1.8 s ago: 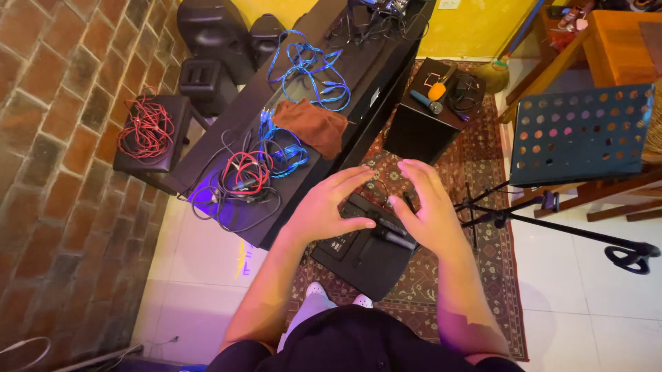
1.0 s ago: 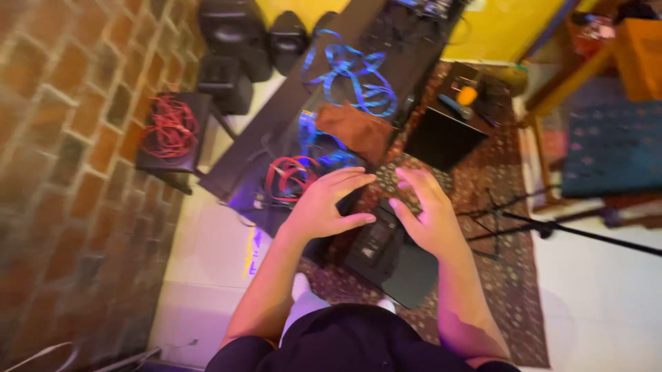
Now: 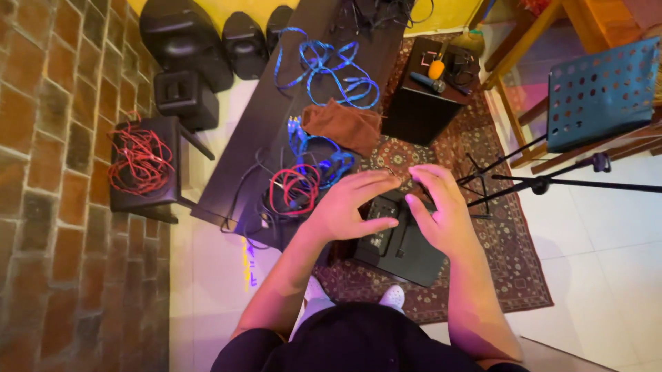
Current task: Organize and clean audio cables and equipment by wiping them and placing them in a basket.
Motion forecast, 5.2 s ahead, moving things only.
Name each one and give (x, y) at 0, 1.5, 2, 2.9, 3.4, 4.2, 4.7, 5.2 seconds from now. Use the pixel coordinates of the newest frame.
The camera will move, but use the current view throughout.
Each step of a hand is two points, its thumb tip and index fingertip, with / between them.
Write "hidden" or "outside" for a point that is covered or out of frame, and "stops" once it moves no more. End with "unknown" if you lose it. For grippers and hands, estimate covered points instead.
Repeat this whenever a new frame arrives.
red and black cable bundle: (292, 192) (292, 192) (292, 192) (274, 181) (256, 143) (220, 120) (203, 74) (215, 32)
left hand: (393, 225)/(396, 182) (213, 167)/(214, 127) (223, 165)/(229, 127) (237, 171)/(246, 149) (210, 133)/(209, 117) (156, 101)/(171, 76) (135, 26)/(150, 9) outside
right hand: (409, 198)/(413, 172) (265, 162)/(278, 126) (258, 176)/(289, 158) (251, 180)/(275, 163) (216, 139)/(242, 113) (181, 105)/(198, 89) (145, 48)/(179, 41) (167, 3)/outside

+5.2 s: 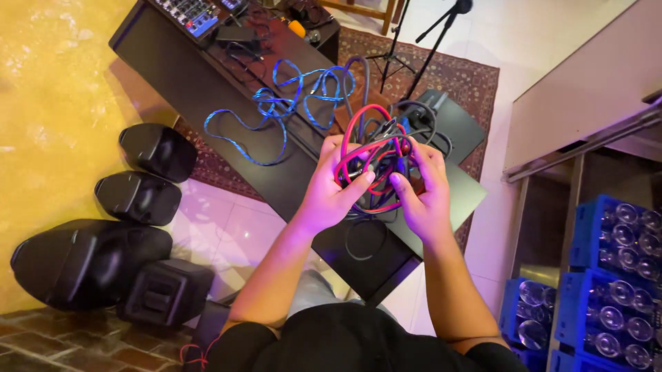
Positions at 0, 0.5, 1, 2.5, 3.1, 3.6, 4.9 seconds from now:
red and black cable bundle: (374, 157) (285, 75) (260, 10) (288, 36) stops
coiled blue cable: (402, 145) (402, 145) (402, 145) (402, 145) (402, 145) (402, 145) (419, 100)
left hand: (370, 177)/(364, 152) (257, 69)/(256, 45) outside (275, 1)/outside (323, 86)/(341, 40) (390, 138)/(406, 98) (408, 111)/(427, 94)
right hand: (392, 176)/(406, 140) (284, 78)/(296, 46) (255, 2)/outside (294, 7)/outside (380, 105)/(394, 86) (410, 137)/(433, 122) (418, 107)/(447, 82)

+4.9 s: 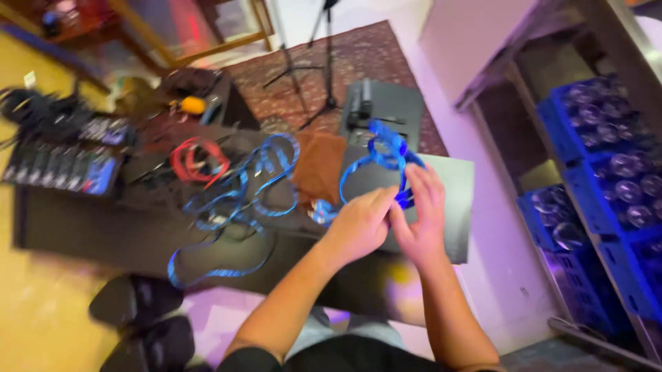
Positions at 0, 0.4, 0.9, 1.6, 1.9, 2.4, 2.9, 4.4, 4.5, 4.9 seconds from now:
coiled blue cable: (379, 170) (240, 152) (201, 147) (219, 168) stops
left hand: (387, 213)/(396, 189) (231, 201)/(227, 164) (171, 176)/(174, 150) (194, 198)/(190, 158) (265, 248)/(264, 202) (371, 293)/(371, 244) (445, 302)/(436, 253) (564, 237)/(525, 206) (564, 215)/(524, 187) (565, 140)/(526, 121)
right hand: (394, 204)/(410, 171) (241, 185)/(246, 152) (180, 175)/(184, 145) (218, 185)/(220, 160) (301, 225)/(306, 202) (399, 262)/(404, 239) (467, 270)/(470, 248) (546, 194)/(536, 169) (545, 172)/(532, 148) (550, 89)/(534, 70)

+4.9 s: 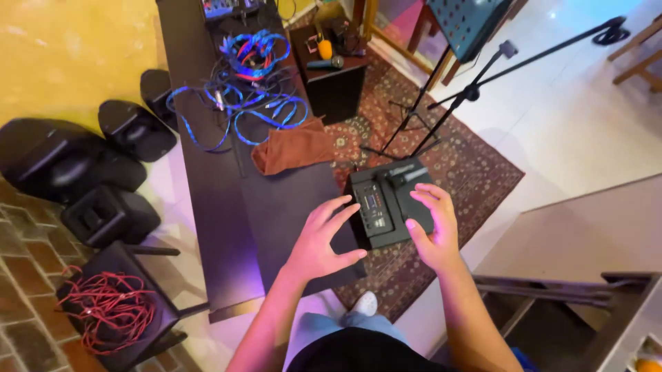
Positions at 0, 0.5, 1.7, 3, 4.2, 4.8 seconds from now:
left hand: (362, 255)/(356, 206) (457, 213)/(450, 160) (645, 106)/(649, 53) outside outside outside
right hand: (407, 220)/(415, 195) (477, 195)/(483, 165) (657, 88)/(661, 61) outside outside outside

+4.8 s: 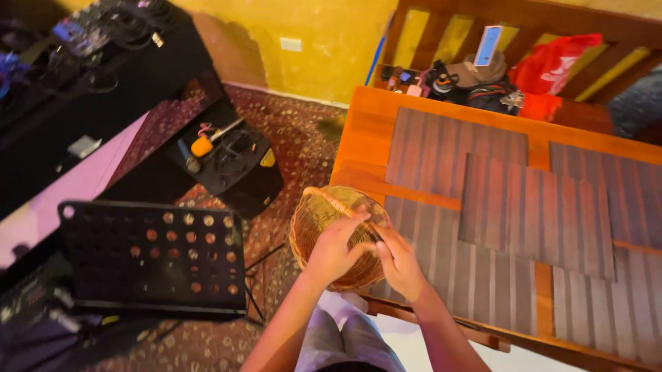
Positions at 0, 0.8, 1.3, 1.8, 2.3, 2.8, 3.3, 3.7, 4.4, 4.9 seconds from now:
wicker basket with handle: (339, 238) (228, 206) (149, 252) (1, 238) outside outside outside outside outside outside
left hand: (373, 246)/(365, 216) (208, 234)/(165, 194) (45, 299)/outside outside outside outside outside outside outside outside
right hand: (380, 243)/(375, 226) (220, 214)/(202, 201) (91, 267)/(66, 257) outside outside outside outside outside outside outside

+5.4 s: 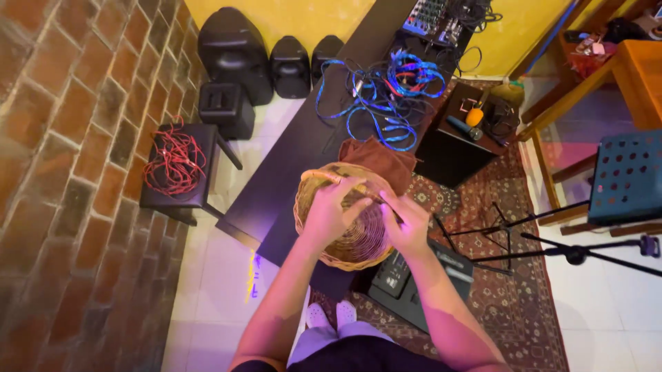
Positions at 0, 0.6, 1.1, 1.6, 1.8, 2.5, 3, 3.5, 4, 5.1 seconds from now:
wicker basket with handle: (346, 215) (341, 181) (342, 168) stops
left hand: (370, 203)/(363, 179) (355, 168)/(346, 133) (301, 186)/(300, 143) (231, 178)/(238, 135) (223, 165)/(235, 124) (190, 100)/(215, 72) (205, 85)/(240, 70) (226, 44)/(263, 43) (265, 9)/(302, 12) (325, 28)/(345, 32)
right hand: (384, 206)/(383, 193) (365, 166)/(367, 150) (321, 164)/(320, 146) (247, 157)/(247, 138) (245, 143)/(246, 125) (219, 105)/(227, 90) (234, 112)/(248, 101) (242, 63)/(259, 61) (289, 32)/(304, 25) (322, 48)/(334, 48)

